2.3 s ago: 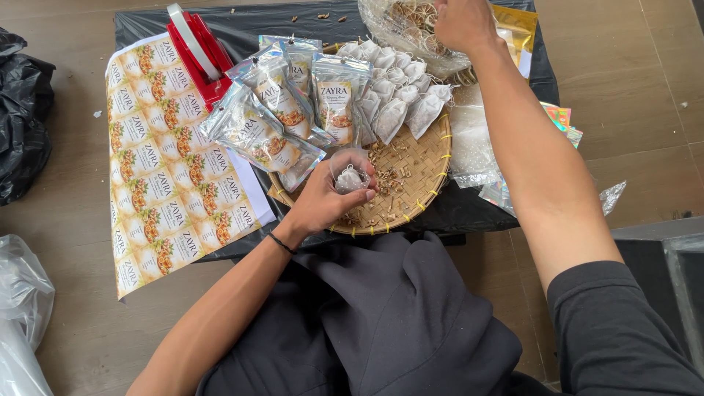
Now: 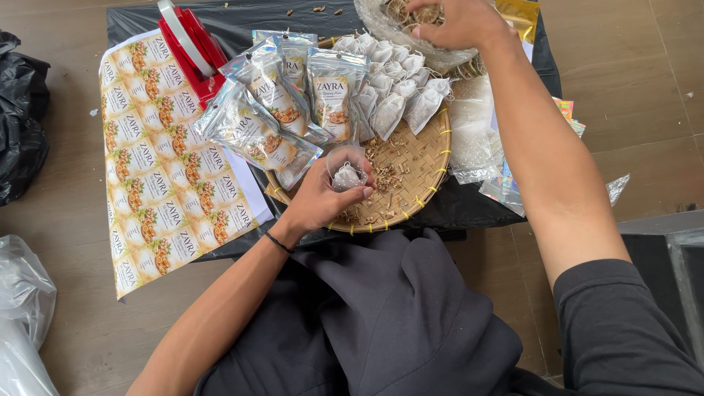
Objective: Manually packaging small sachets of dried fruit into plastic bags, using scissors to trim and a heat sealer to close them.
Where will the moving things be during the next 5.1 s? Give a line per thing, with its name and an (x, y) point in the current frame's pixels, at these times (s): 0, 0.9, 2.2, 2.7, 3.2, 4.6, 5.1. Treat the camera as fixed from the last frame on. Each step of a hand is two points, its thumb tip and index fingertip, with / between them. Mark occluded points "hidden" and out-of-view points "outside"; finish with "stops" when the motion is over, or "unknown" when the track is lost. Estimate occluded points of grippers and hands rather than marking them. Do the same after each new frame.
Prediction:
left hand: (373, 187)/(368, 179) (372, 188)/(366, 178) (371, 188)/(370, 170) (376, 190)/(371, 182) (371, 191)/(367, 182) (376, 202)/(370, 171) (376, 206)/(370, 174)
right hand: (417, 30)/(418, 3) (438, 10)/(453, 2) unknown

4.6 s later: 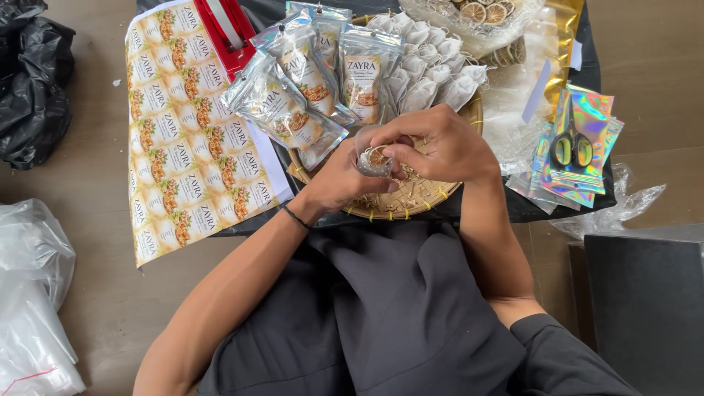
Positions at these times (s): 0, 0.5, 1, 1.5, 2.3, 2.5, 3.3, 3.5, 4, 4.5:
small clear plastic sachet with white tea bag: (372, 157) (373, 159) (371, 153) (367, 156) (386, 142) (384, 139) (390, 155) (393, 157) (392, 167) (392, 175)
dried citrus slice: (377, 157) (382, 167) (382, 168) (384, 164) (387, 158) (388, 157) (393, 165) (396, 166) (395, 175) (393, 177)
left hand: (404, 186)/(401, 154) (402, 190)/(399, 157) (396, 186)/(395, 154) (392, 180)/(396, 149) (396, 150)/(400, 127) (391, 145)/(396, 124) (397, 140)/(407, 137) (392, 138)/(405, 138) (400, 139)/(408, 142) (396, 148)/(406, 145)
right hand: (384, 151)/(368, 149) (379, 155)/(370, 166) (381, 165)/(379, 169) (378, 168)/(374, 173) (396, 145)/(396, 149) (398, 138)/(393, 133) (401, 142)/(399, 138) (405, 138)/(403, 141) (403, 142)/(401, 143) (396, 148)/(396, 148)

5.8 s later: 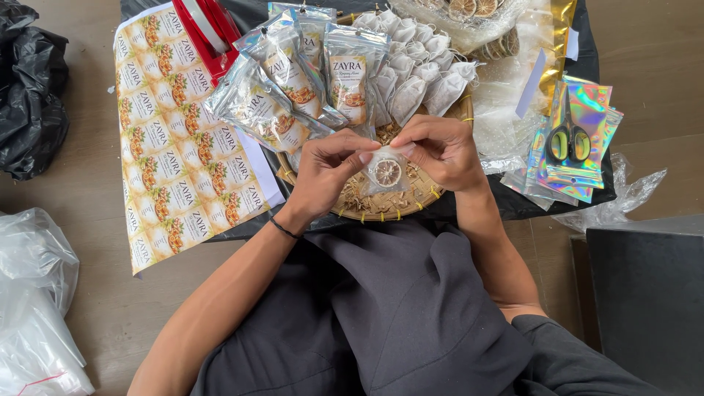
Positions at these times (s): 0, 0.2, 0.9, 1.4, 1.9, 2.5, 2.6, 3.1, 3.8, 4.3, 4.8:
small clear plastic sachet with white tea bag: (386, 171) (388, 170) (385, 172) (384, 172) (386, 172) (387, 170) (387, 169) (381, 154) (401, 129) stops
dried citrus slice: (387, 172) (389, 174) (387, 175) (385, 175) (387, 176) (389, 174) (389, 174) (381, 160) (404, 134) stops
stacked silver ZAYRA pouches: (260, 109) (260, 109) (260, 109) (260, 109) (260, 109) (260, 109) (260, 109) (261, 106) (263, 103) (270, 108) (318, 113)
left hand: (375, 151)/(380, 143) (374, 153)/(378, 152) (369, 150)/(375, 156) (367, 147)/(371, 156) (359, 153)/(369, 155) (371, 156)/(376, 150) (372, 155)/(376, 150) (362, 137)/(367, 134) (274, 113)/(208, 104) (295, 118)/(230, 87) (309, 113)/(274, 73)
right hand: (399, 144)/(394, 147) (401, 149)/(400, 151) (406, 159)/(403, 163) (408, 159)/(401, 164) (413, 162)/(404, 166) (402, 159)/(407, 164) (399, 159)/(407, 163) (393, 149)/(384, 140) (420, 121)/(418, 119) stops

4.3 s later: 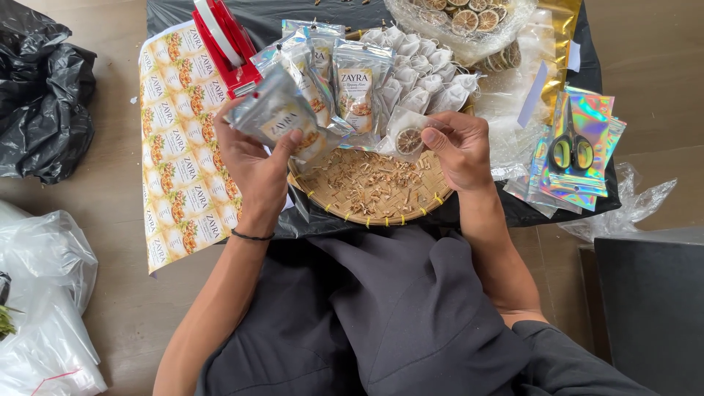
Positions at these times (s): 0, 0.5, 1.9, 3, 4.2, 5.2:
stacked silver ZAYRA pouches: (282, 119) (326, 123) stops
strip of clear tape: hidden hidden (232, 64) (237, 78) (245, 95) (247, 98)
left hand: (304, 128)/(245, 99) (318, 123)/(286, 86) (237, 62)/(228, 88) (241, 83)/(253, 110) (247, 97)/(262, 123) (248, 107)/(260, 126)

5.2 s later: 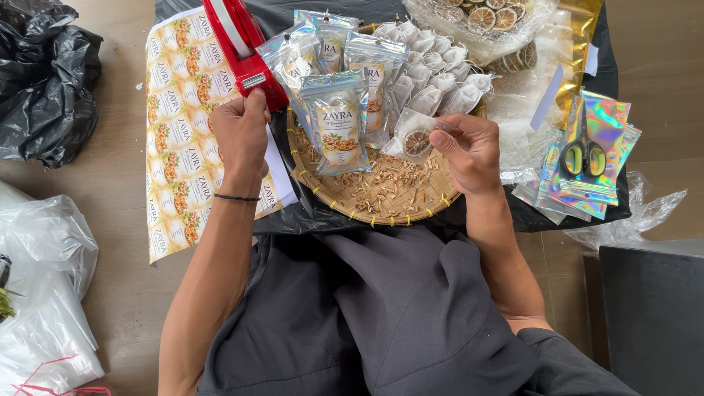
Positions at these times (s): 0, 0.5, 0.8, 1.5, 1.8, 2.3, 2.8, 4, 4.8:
small clear plastic sachet with white tea bag: (412, 137) (412, 138) (411, 143) (414, 161) (412, 163) (409, 163) (409, 166) (407, 169) (408, 173)
dried citrus slice: (416, 142) (415, 143) (414, 148) (412, 167) (408, 170) (407, 169) (407, 170) hidden hidden
strip of clear tape: (256, 88) (285, 86) (389, 154) (414, 153) (409, 160) hidden hidden hidden hidden
left hand: (257, 97)/(268, 118) (290, 89)/(287, 114) (398, 160)/(393, 157) (407, 184)/(405, 182) (404, 183)/(401, 182) (403, 183)/(398, 180) (403, 185)/(400, 179) (395, 180)/(406, 170) (391, 165)/(402, 169)
right hand: (427, 131)/(427, 129) (429, 134)/(430, 127) (426, 136)/(422, 131) (414, 154)/(409, 149) (412, 157)/(409, 140) (413, 152)/(409, 150) (411, 156)/(408, 151) (413, 162)/(414, 174) (418, 174)/(420, 183)

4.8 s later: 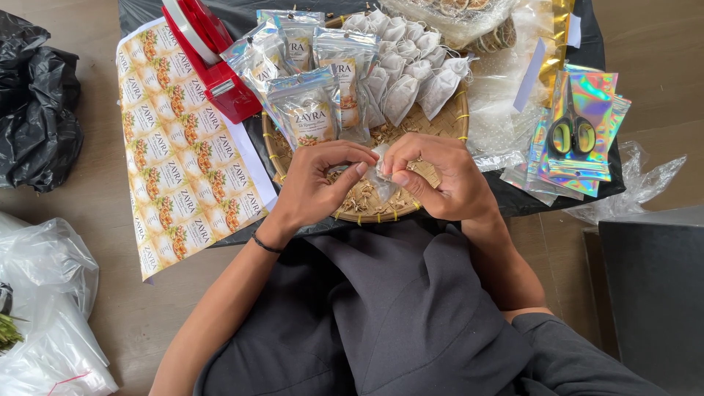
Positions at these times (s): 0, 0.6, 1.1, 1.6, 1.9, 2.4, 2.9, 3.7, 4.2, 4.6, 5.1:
small clear plastic sachet with white tea bag: (381, 171) (375, 166) (374, 155) (377, 144) (376, 137) (376, 136) (375, 136) (375, 135) (376, 136) (376, 136) (379, 141)
dried citrus slice: hidden hidden (380, 158) (382, 147) (381, 140) (382, 140) (381, 139) (379, 139) (381, 140) (381, 141) (384, 147)
left hand: (364, 163)/(376, 167) (365, 165)/(362, 157) (364, 158)/(350, 124) (365, 156)/(350, 125) (364, 153)/(351, 129) (366, 153)/(356, 133) (366, 153)/(356, 132) (368, 154)/(358, 133) (371, 156)/(361, 136) stops
right hand: (389, 172)/(393, 180) (380, 181)/(391, 184) (396, 197)/(408, 203) (397, 173)/(413, 157) (381, 172)/(399, 155) (383, 170)/(400, 152) (382, 168)/(398, 150) (377, 166)/(391, 154) stops

